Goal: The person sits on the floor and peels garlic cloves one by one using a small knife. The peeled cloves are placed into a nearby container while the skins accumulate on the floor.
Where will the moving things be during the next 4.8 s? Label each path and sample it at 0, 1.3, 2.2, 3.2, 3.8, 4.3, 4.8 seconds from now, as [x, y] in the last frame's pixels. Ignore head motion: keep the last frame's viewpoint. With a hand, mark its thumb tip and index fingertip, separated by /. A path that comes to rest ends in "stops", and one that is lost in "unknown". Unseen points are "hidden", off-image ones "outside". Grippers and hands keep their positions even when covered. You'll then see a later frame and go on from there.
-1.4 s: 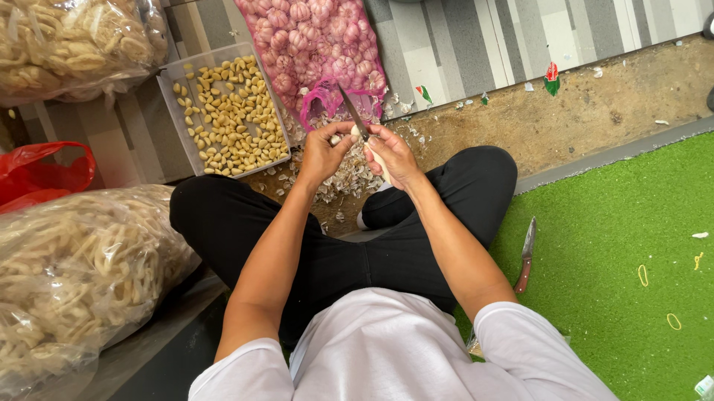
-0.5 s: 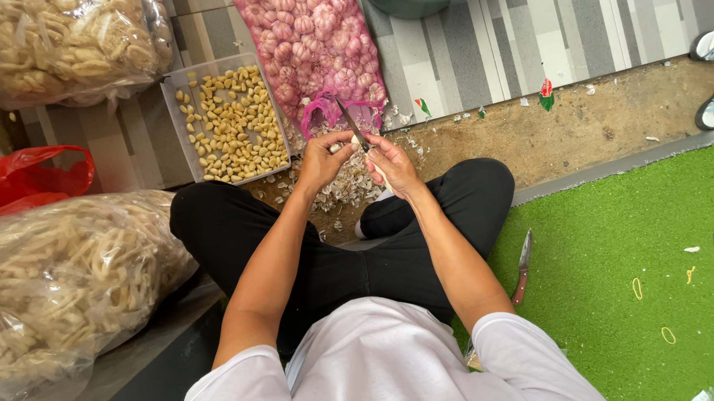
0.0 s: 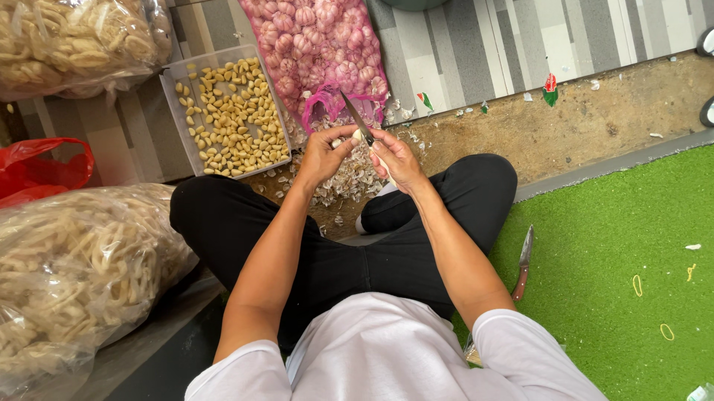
left hand: [358, 142]/[360, 128] [357, 137]/[356, 132] [357, 139]/[359, 132] [355, 136]/[355, 128] [355, 138]/[358, 129] [353, 141]/[358, 129] [270, 113]/[280, 115]

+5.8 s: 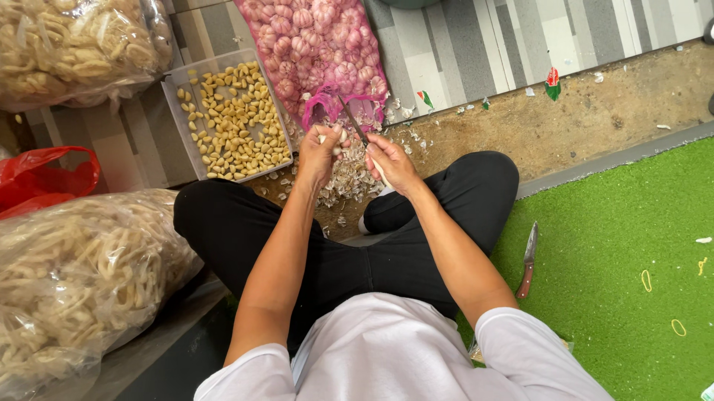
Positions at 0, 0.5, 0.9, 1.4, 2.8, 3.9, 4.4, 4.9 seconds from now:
garlic clove: [343, 135] [347, 134] [350, 138] [351, 136] [357, 134] [353, 133] [356, 135] [359, 138]
left hand: [337, 128]/[335, 134] [345, 135]/[346, 128] [350, 138]/[351, 136] [350, 137]/[353, 133] [354, 143]/[356, 134] [348, 136]/[352, 128] [356, 139]/[356, 129] [358, 141]/[359, 129]

